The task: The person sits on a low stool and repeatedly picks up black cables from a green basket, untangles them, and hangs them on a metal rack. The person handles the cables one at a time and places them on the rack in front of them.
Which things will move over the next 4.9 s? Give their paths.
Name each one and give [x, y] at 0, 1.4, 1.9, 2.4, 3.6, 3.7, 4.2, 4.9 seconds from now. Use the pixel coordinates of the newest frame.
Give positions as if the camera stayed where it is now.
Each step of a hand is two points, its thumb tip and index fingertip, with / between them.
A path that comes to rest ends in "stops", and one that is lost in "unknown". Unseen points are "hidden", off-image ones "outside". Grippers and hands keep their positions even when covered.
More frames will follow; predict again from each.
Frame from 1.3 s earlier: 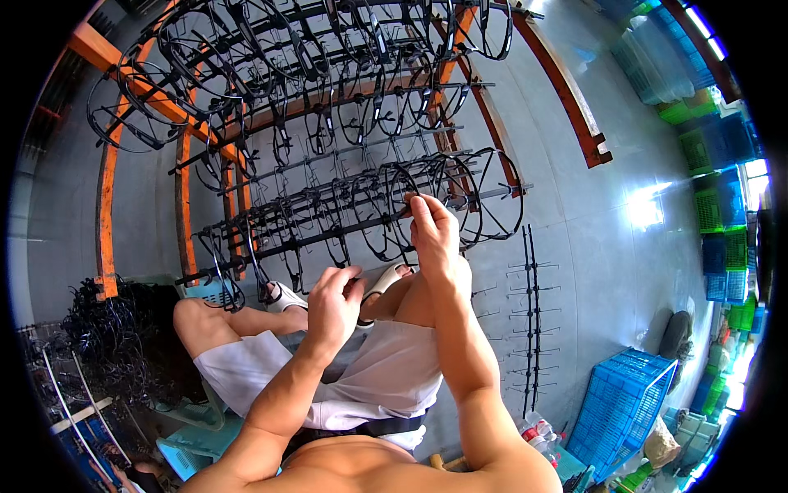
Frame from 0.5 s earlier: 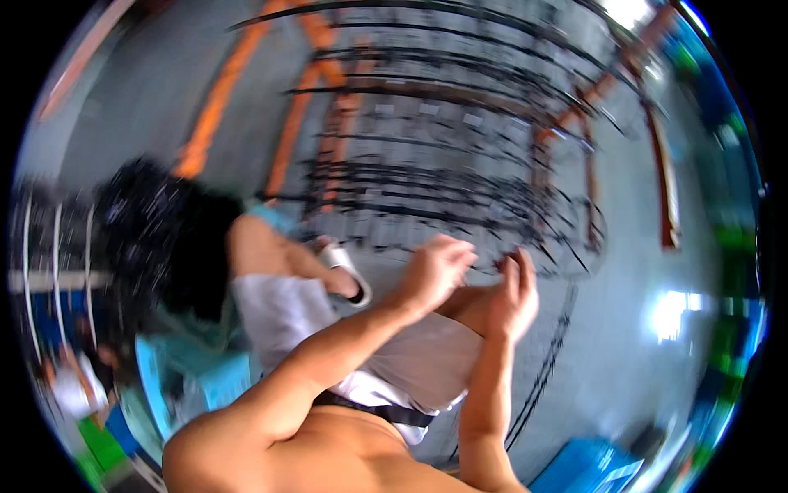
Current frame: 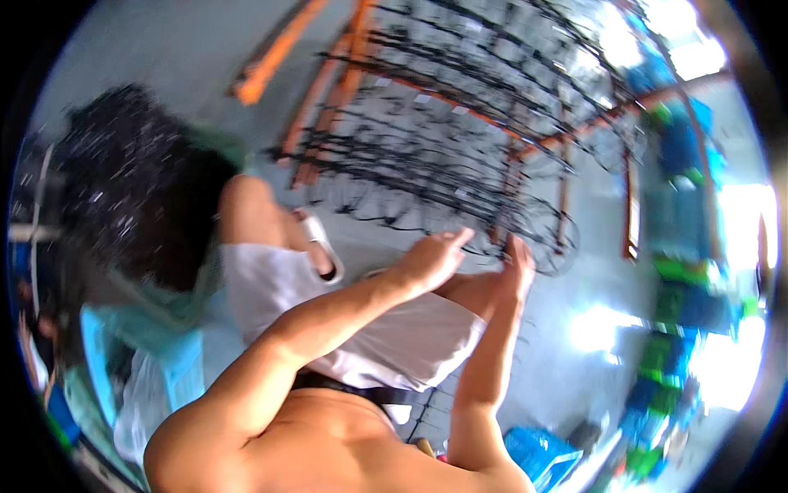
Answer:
black glasses frame: hidden hidden hidden hidden [268, 257] [283, 274] [554, 265] [471, 206]
black glasses frame: hidden hidden hidden hidden [224, 229] [237, 227] [354, 316] [364, 239]
left hand: [460, 253]/[465, 233] [459, 243]/[459, 234] [463, 241]/[463, 234] [185, 177]/[163, 162] [220, 257]/[229, 228] [229, 261]/[239, 236] [308, 315]/[361, 303] [413, 235]/[410, 228]
right hand: [513, 239]/[512, 234] [497, 256]/[502, 247] [491, 255]/[498, 245] [399, 275]/[403, 262] [292, 274]/[284, 265] [307, 284]/[299, 270] [526, 291]/[515, 284] [481, 202]/[469, 198]

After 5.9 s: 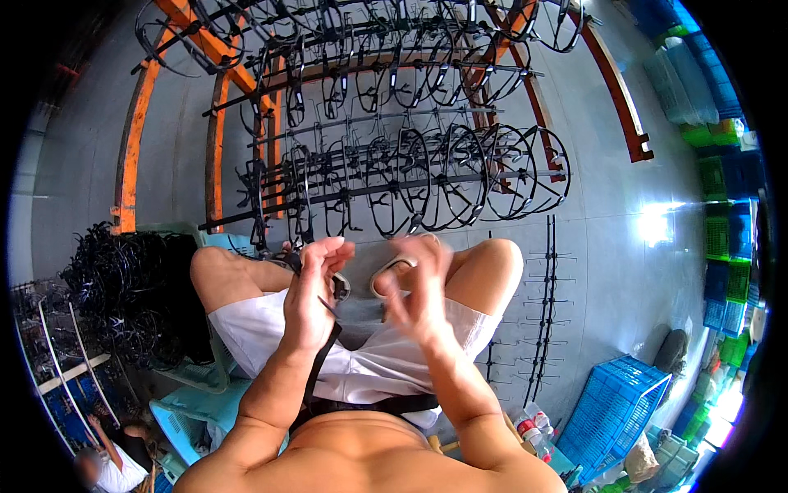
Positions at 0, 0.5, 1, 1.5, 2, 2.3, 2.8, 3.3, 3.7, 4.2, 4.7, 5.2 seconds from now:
black glasses frame: [314, 274] [386, 321] [407, 311] [371, 182] [375, 192] [375, 195] hidden hidden hidden hidden hidden hidden
black rod with wire hooks: [392, 189] [392, 189] [392, 189] [392, 189] [392, 189] [392, 189] [392, 189] [376, 188] hidden hidden outside outside
left hand: [313, 252]/[342, 239] [372, 313]/[368, 288] [382, 344]/[382, 322] [361, 246]/[361, 237] [362, 246]/[362, 237] [360, 238]/[359, 227] [280, 246]/[276, 233] [203, 248]/[194, 238] unknown
right hand: [384, 276]/[400, 242] [410, 299]/[401, 259] [421, 293]/[399, 296] [374, 169]/[363, 172] [384, 204]/[369, 198] [375, 230]/[373, 210] [492, 245]/[491, 218] [556, 181]/[559, 174] [731, 181]/[741, 163] unknown

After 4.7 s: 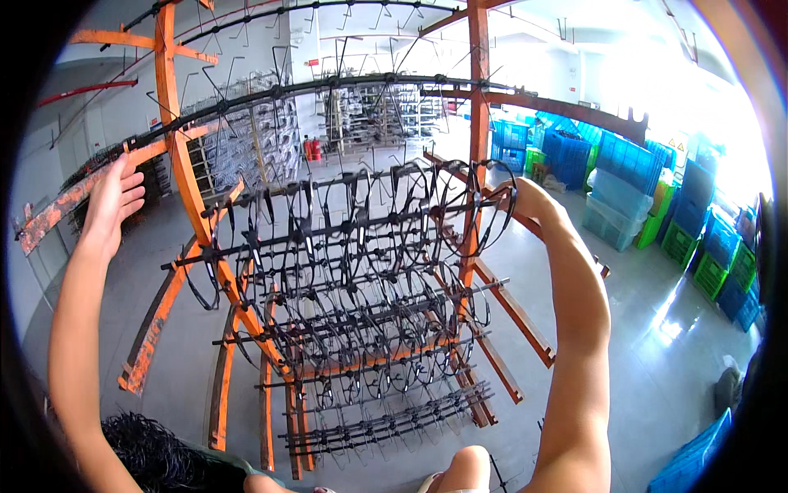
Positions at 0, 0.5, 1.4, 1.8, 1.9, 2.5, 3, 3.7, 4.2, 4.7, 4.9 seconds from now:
black rod with wire hooks: [326, 84] [352, 24] [406, 444] [393, 443] [376, 448] stops
left hand: [124, 155]/[134, 168] [129, 94]/[145, 92] [262, 461]/[269, 466] [288, 448]/[293, 451] [292, 448]/[297, 452] outside outside outside outside outside outside
right hand: [506, 198]/[502, 189] [569, 43]/[554, 46] [510, 387]/[508, 399] [519, 397]/[517, 406] [532, 400]/[531, 410] outside outside outside outside outside outside

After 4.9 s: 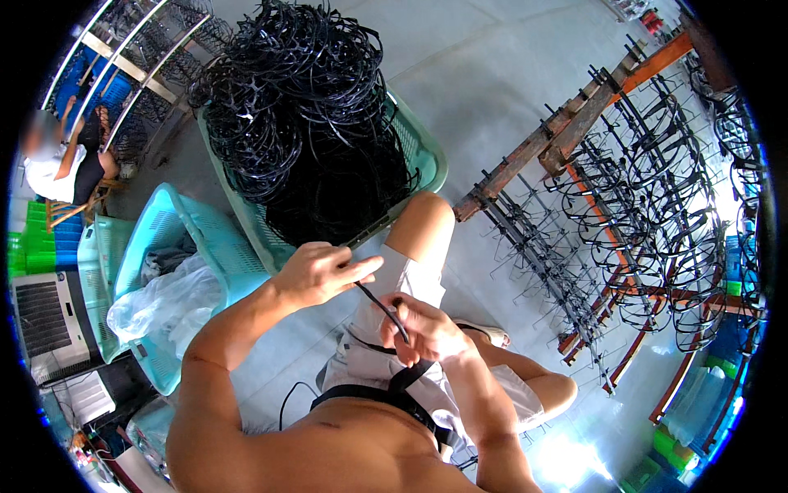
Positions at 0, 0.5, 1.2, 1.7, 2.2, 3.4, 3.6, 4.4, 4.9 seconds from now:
black glasses frame: [379, 304] [551, 248] [538, 220] [540, 221] [525, 236] stops
black glasses frame: hidden hidden [385, 259] [471, 248] [455, 264] [487, 214] [480, 207] [604, 285] [561, 269]
left hand: [361, 282]/[378, 263] [351, 228]/[351, 209] [388, 284]/[386, 280] [489, 275]/[512, 240] [490, 276]/[494, 268] [500, 270]/[492, 267] [497, 271]/[495, 261] [508, 298]/[515, 277] [521, 301]/[524, 283]
right hand: [409, 303]/[378, 306] [572, 277]/[570, 265] [553, 229]/[540, 230] [547, 221]/[538, 221] [533, 226]/[524, 228] [537, 235]/[530, 234] [530, 255]/[548, 245] [609, 315]/[596, 310] [564, 257]/[555, 262]

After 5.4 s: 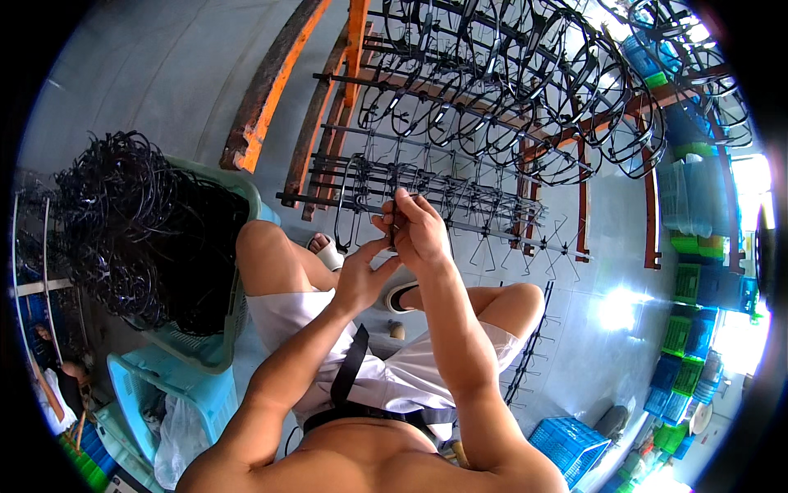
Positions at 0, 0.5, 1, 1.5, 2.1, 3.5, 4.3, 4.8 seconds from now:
black glasses frame: hidden hidden hidden hidden hidden [216, 261] [334, 294] [310, 304]
black glasses frame: hidden hidden hidden hidden hidden [181, 285] [203, 309] [213, 294]
left hand: [399, 260]/[394, 241] [397, 258]/[393, 242] [406, 255]/[403, 252] [397, 259]/[389, 243] [206, 311]/[196, 281] [177, 298]/[168, 287] [229, 309]/[211, 268] [239, 285]/[213, 259]
right hand: [405, 191]/[399, 199] [410, 194]/[405, 203] [412, 204]/[410, 215] [437, 206]/[434, 199] [244, 321]/[233, 293] [226, 232]/[225, 249] [367, 288]/[354, 305] [347, 294]/[340, 312]

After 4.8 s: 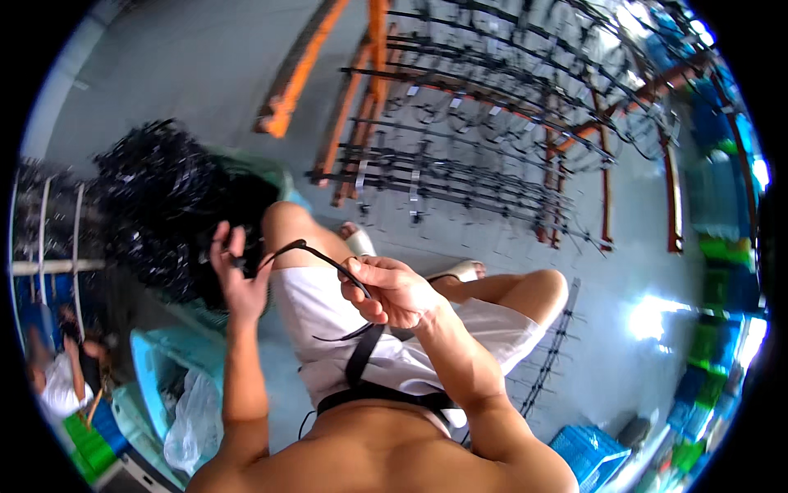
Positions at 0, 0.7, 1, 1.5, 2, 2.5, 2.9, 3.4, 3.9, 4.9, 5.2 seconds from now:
black glasses frame: [326, 261] [494, 165] [490, 167] [470, 197] stops
black glasses frame: [239, 263] [229, 295] [194, 282] [300, 237] [305, 227] [307, 219] [310, 218] [314, 214] [307, 262] [387, 265] [544, 250]
black glasses frame: hidden hidden hidden hidden hidden hidden hidden hidden [294, 312] [319, 352] [314, 346]
left hand: [264, 255]/[241, 229] [219, 297]/[211, 275] [184, 275]/[182, 252] [356, 234]/[320, 185] [365, 221]/[344, 189] [367, 213]/[347, 184] [364, 216]/[347, 187] [366, 217]/[350, 187] [347, 301]/[346, 282] [345, 362]/[361, 342] [358, 305]/[362, 276]
right hand: [364, 258]/[356, 277] [506, 178]/[497, 178] [503, 169]/[493, 174] [478, 185]/[472, 189] [475, 190]/[469, 194] [470, 192]/[463, 200] [477, 184]/[468, 193] [470, 174]/[462, 186] [317, 270]/[324, 258] [432, 248]/[419, 277] [600, 235]/[587, 228]

